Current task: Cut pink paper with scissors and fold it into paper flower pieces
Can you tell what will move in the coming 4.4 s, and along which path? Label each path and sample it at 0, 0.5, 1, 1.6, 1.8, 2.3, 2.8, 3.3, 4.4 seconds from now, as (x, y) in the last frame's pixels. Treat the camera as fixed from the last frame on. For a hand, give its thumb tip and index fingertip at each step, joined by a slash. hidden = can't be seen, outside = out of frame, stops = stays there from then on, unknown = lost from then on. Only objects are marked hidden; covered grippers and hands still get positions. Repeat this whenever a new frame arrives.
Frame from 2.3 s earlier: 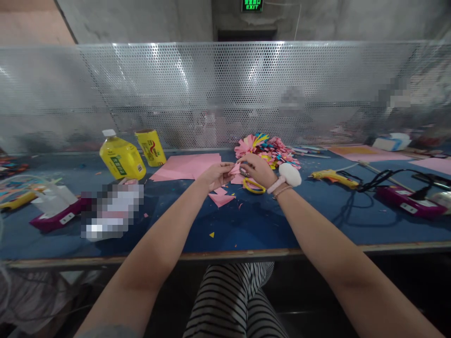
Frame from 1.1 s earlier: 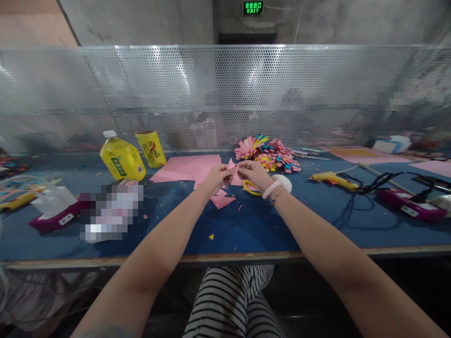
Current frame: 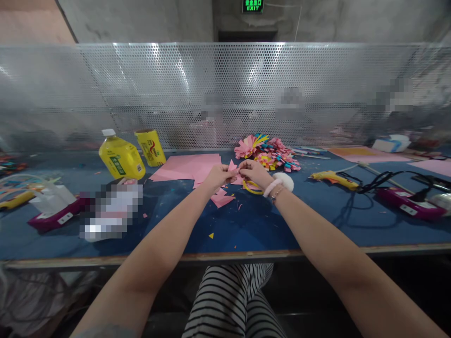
left hand: (240, 172)/(235, 174) (239, 173)/(235, 173) (238, 172)/(239, 173) (237, 171)/(237, 169) (236, 170)/(237, 169) (237, 169)/(238, 169) (233, 166)/(234, 166) stops
right hand: (239, 171)/(240, 169) (240, 172)/(239, 170) (241, 171)/(241, 169) (241, 169)/(241, 171) (241, 169)/(240, 171) (241, 168)/(241, 171) (239, 168)/(235, 169) (237, 170)/(231, 170) (240, 168)/(232, 166)

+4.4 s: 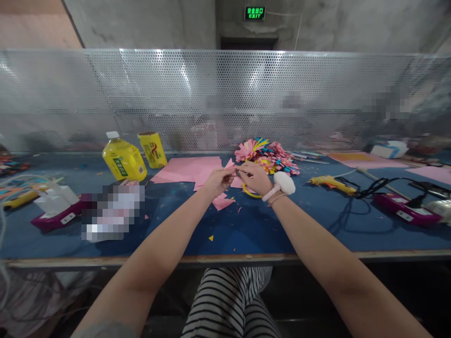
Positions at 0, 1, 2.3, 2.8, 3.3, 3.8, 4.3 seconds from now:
left hand: (235, 169)/(235, 170) (240, 175)/(238, 177) (239, 168)/(234, 176) (240, 170)/(235, 177) (239, 170)/(236, 176) (238, 170)/(237, 178) (239, 171)/(235, 179)
right hand: (240, 171)/(232, 169) (238, 172)/(243, 180) (240, 168)/(242, 172) (241, 170)/(242, 169) (241, 172)/(237, 173) (237, 171)/(239, 173) (239, 170)/(241, 168)

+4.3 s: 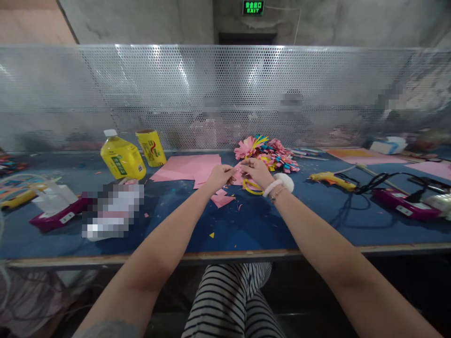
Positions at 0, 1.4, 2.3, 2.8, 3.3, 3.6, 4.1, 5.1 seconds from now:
pink folded paper piece: (237, 170) (210, 182) (209, 186) hidden hidden hidden hidden hidden
pink folded paper piece: (221, 200) (220, 198) (224, 174) (230, 174) (231, 174) (233, 172) stops
left hand: (238, 168)/(235, 177) (209, 177)/(206, 184) (223, 171)/(222, 173) (231, 170)/(229, 170) (229, 173)/(229, 168) (233, 172)/(231, 164) (237, 174)/(237, 172) (234, 174)/(235, 170)
right hand: (239, 167)/(241, 165) (227, 198)/(224, 195) (235, 175)/(232, 168) (236, 174)/(232, 174) (235, 172)/(236, 170) (236, 174)/(238, 178) (234, 174)/(237, 174) (237, 174)/(241, 171)

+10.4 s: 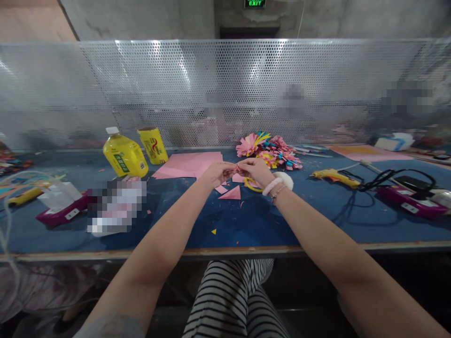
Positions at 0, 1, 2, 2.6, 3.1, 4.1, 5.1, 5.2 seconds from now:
pink folded paper piece: (238, 170) (236, 171) (218, 184) (220, 184) stops
pink paper triangle: (233, 193) (233, 193) (231, 187) (235, 164) stops
left hand: (235, 167)/(235, 166) (239, 170)/(235, 171) (211, 182)/(211, 186) (238, 167)/(236, 167) (235, 166)/(229, 168) (233, 168)/(229, 167) (233, 170)/(233, 165) (232, 170)/(233, 163)
right hand: (238, 166)/(238, 166) (236, 167)/(241, 169) (237, 185)/(230, 188) (238, 170)/(237, 167) (238, 171)/(240, 171) (238, 169)/(238, 170) (236, 169)/(245, 171) (238, 167)/(245, 168)

